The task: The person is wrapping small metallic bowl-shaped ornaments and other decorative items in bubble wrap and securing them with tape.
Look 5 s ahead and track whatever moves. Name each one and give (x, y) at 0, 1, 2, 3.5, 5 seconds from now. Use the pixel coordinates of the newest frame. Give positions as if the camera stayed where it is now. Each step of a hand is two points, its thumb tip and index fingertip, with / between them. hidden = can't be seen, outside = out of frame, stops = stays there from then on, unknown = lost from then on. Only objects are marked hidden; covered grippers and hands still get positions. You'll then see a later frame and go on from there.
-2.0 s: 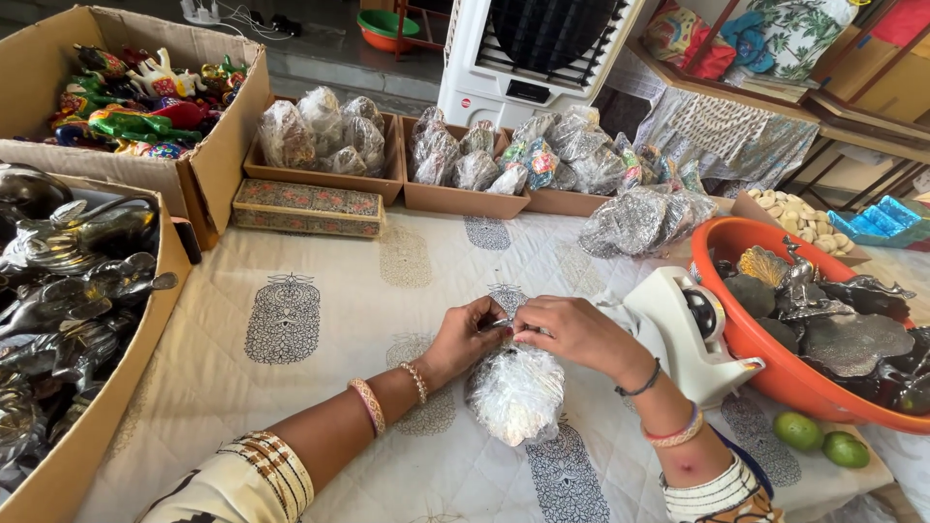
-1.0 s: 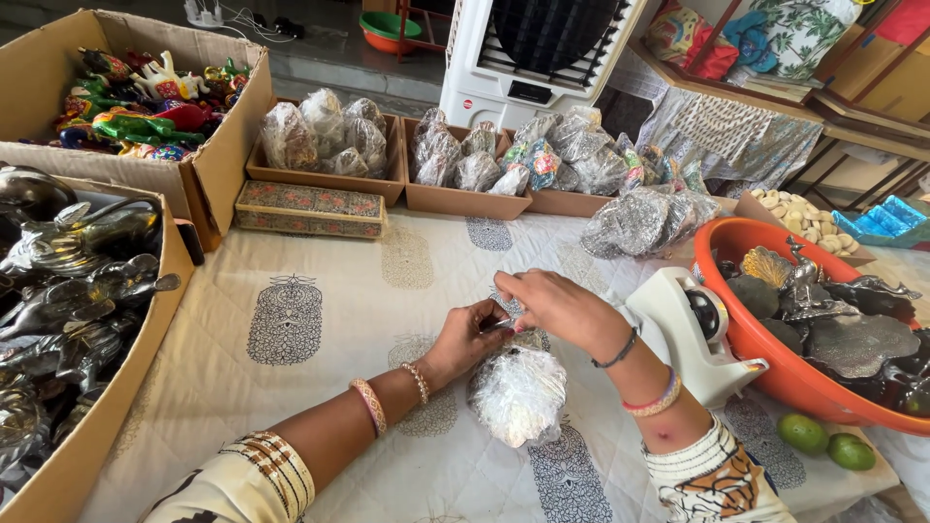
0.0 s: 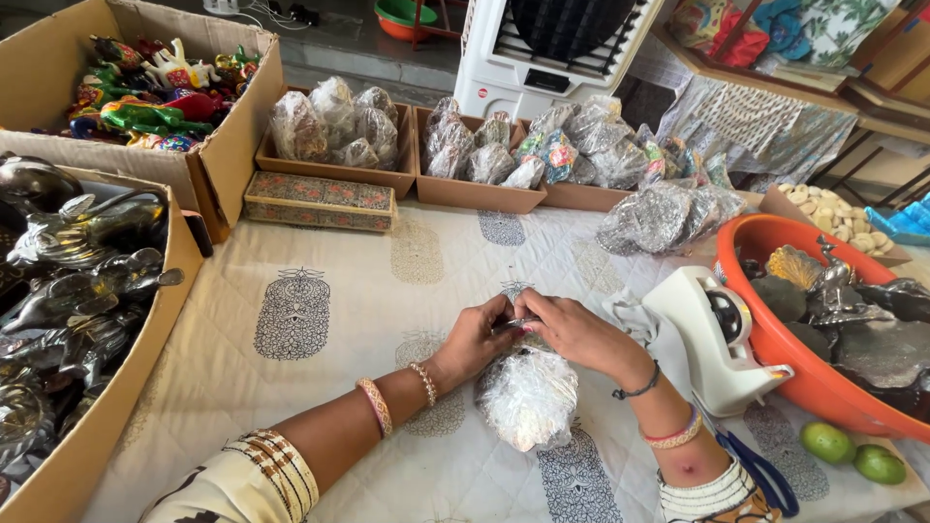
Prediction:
bubble-wrapped metal ornament: (527, 392) (523, 364) (563, 256) (603, 214) (617, 234)
left hand: (520, 334)/(512, 324) (513, 316)/(506, 300) (572, 297)/(530, 245) (587, 236)/(568, 196) (525, 403)/(525, 347)
right hand: (527, 328)/(523, 311) (528, 318)/(523, 297) (557, 287)/(567, 278) (574, 271)/(598, 254) (557, 373)/(568, 358)

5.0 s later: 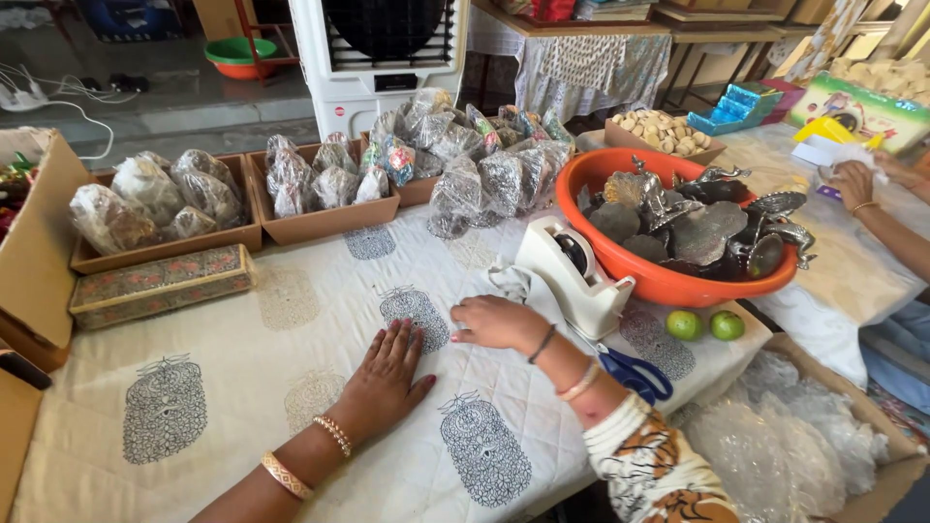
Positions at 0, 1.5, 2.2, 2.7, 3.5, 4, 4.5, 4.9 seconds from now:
clear bubble wrap sheet: hidden (679, 432) (612, 375) (797, 487) (700, 390) (636, 345) (506, 328) (426, 336)
left hand: (430, 377)/(416, 328) (586, 458)/(589, 390) (568, 333)/(573, 335) (686, 449)/(717, 438) (681, 384)/(684, 371) (604, 326)/(609, 327) (468, 292)/(491, 284) (382, 303)/(411, 290)
right hand: (456, 338)/(463, 321) (737, 387)/(731, 388) (751, 401)/(752, 399) (864, 421)/(838, 417) (722, 411)/(724, 372) (728, 429)/(729, 419) (661, 510)/(639, 475) (661, 457)/(656, 436)

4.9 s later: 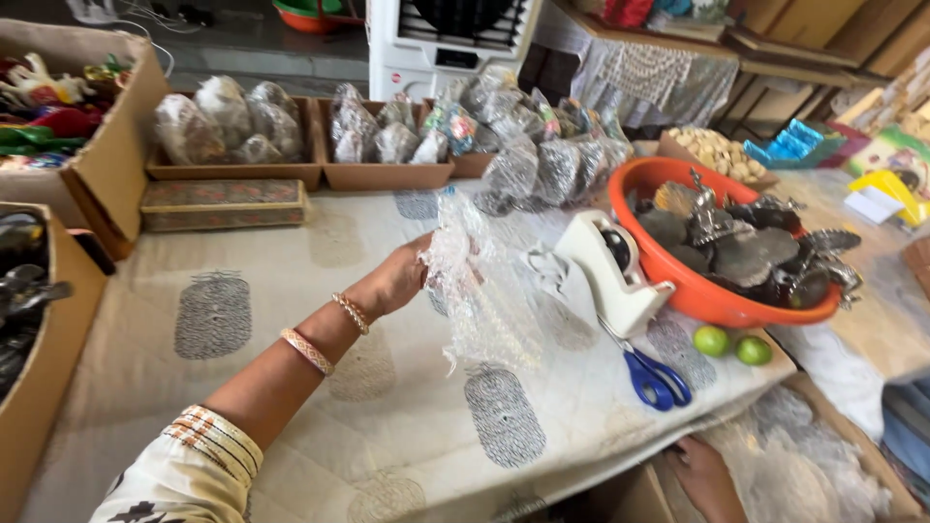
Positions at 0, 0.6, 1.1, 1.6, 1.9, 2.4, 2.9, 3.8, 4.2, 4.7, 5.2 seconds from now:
clear bubble wrap sheet: (480, 283) (435, 258) (453, 235) (448, 243) (450, 233) (454, 224) (462, 242) (460, 245) (434, 251) stops
left hand: (448, 244)/(472, 240) (430, 246)/(439, 235) (431, 248)/(428, 237) (437, 242)/(429, 244) (409, 234)/(411, 236) (343, 222)/(349, 231) (435, 258)/(445, 230) (436, 278)/(432, 244) (349, 226)/(341, 218) (316, 233)/(320, 227) (436, 285)/(433, 249)
right hand: (666, 454)/(665, 435) (453, 294)/(454, 255) (468, 238)/(462, 234) (460, 235)/(449, 222) (498, 211)/(495, 216) (537, 209)/(546, 203) (496, 223)/(498, 220) (433, 310)/(433, 264) (430, 315)/(424, 265) (432, 319)/(423, 267) (443, 313)/(447, 293)

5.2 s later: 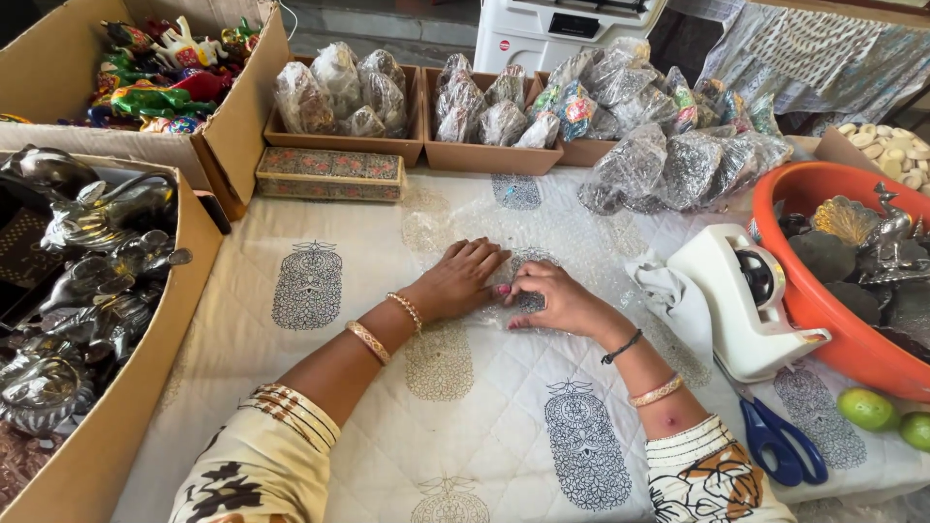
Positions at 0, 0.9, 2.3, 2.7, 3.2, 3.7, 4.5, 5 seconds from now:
silver bowl-shaped metal ornament: (913, 309) (913, 309) (913, 309) (913, 309) (913, 309) outside outside (606, 218)
left hand: (505, 293)/(508, 251) (470, 311)/(473, 290) (449, 253)/(430, 211) (518, 315)/(518, 263) (515, 315)/(516, 263) (513, 315)/(516, 261) (511, 307)/(516, 258) (500, 250)/(522, 241)
right hand: (508, 325)/(516, 303) (521, 343)/(520, 315) (569, 291)/(578, 242) (562, 283)/(574, 242) (629, 230)/(632, 217) outside outside (620, 206)/(639, 207)

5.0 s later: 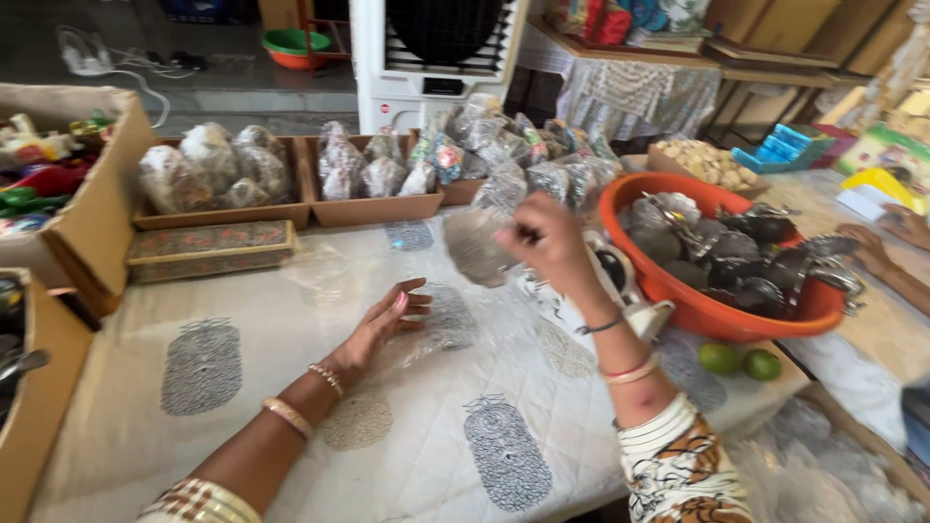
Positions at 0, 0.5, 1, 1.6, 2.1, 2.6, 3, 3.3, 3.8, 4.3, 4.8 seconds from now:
silver bowl-shaped metal ornament: (482, 247) (399, 300) (409, 303) (417, 316) (411, 324) (412, 316) (424, 308) (425, 308) (411, 314) (413, 314) (420, 317)
white wiping cloth: (549, 302) (549, 302) (542, 276) (414, 282) (371, 294) (381, 278) (390, 314) (383, 316) (437, 321) (425, 315) (422, 308)
left hand: (404, 294)/(426, 283) (372, 285)/(379, 268) (373, 284)/(383, 266) (375, 288)/(393, 280) (372, 294)/(372, 280) (380, 288)/(376, 284) (380, 291)/(391, 296) (384, 295)/(392, 288) (386, 296)/(391, 286) (386, 294)/(393, 285) (398, 294)/(407, 288)
right hand: (498, 236)/(515, 234) (435, 316)/(433, 307) (529, 260)/(531, 243) (430, 311)/(402, 308) (387, 307)/(379, 281) (407, 286)/(403, 262) (412, 343)/(399, 314) (404, 357)/(388, 336) (461, 329)/(447, 317) (430, 335)/(441, 288) (436, 339)/(463, 299)

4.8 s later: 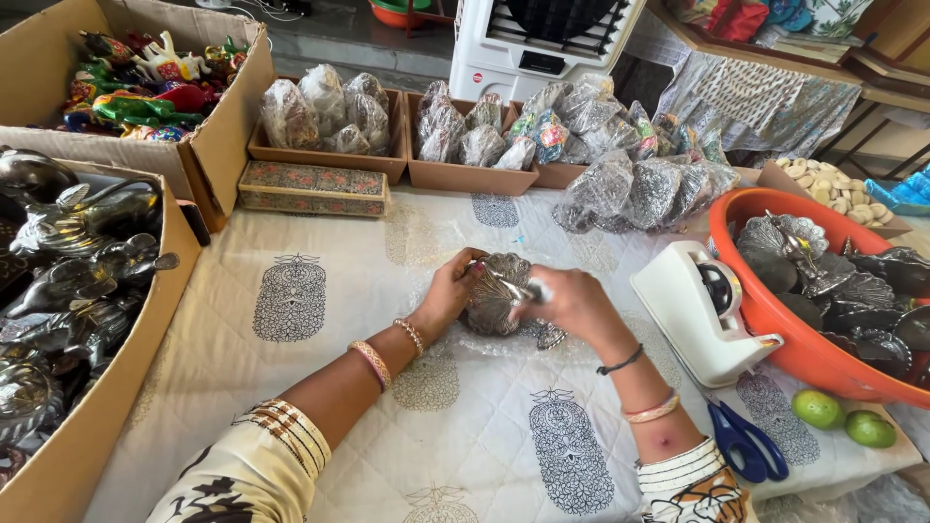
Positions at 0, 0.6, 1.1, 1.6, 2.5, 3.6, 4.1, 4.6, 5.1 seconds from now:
silver bowl-shaped metal ornament: (500, 296) (504, 298) (505, 296) (505, 290) (597, 218) (501, 263) (501, 254) (508, 250) (499, 266)
white wiping cloth: (533, 293) (549, 287) (605, 268) (652, 300) stops
left hand: (481, 268)/(490, 264) (481, 268)/(492, 263) (481, 271)/(491, 263) (474, 276)/(486, 255) (511, 342)/(512, 302) (474, 332)/(457, 251) stops
right hand: (513, 322)/(546, 287) (538, 281)/(526, 275) (601, 245)/(596, 233) (565, 252)/(560, 240) (624, 234)/(586, 232) (525, 297)/(513, 251) (530, 287)/(527, 245) (538, 282)/(538, 242) (523, 294)/(525, 251)

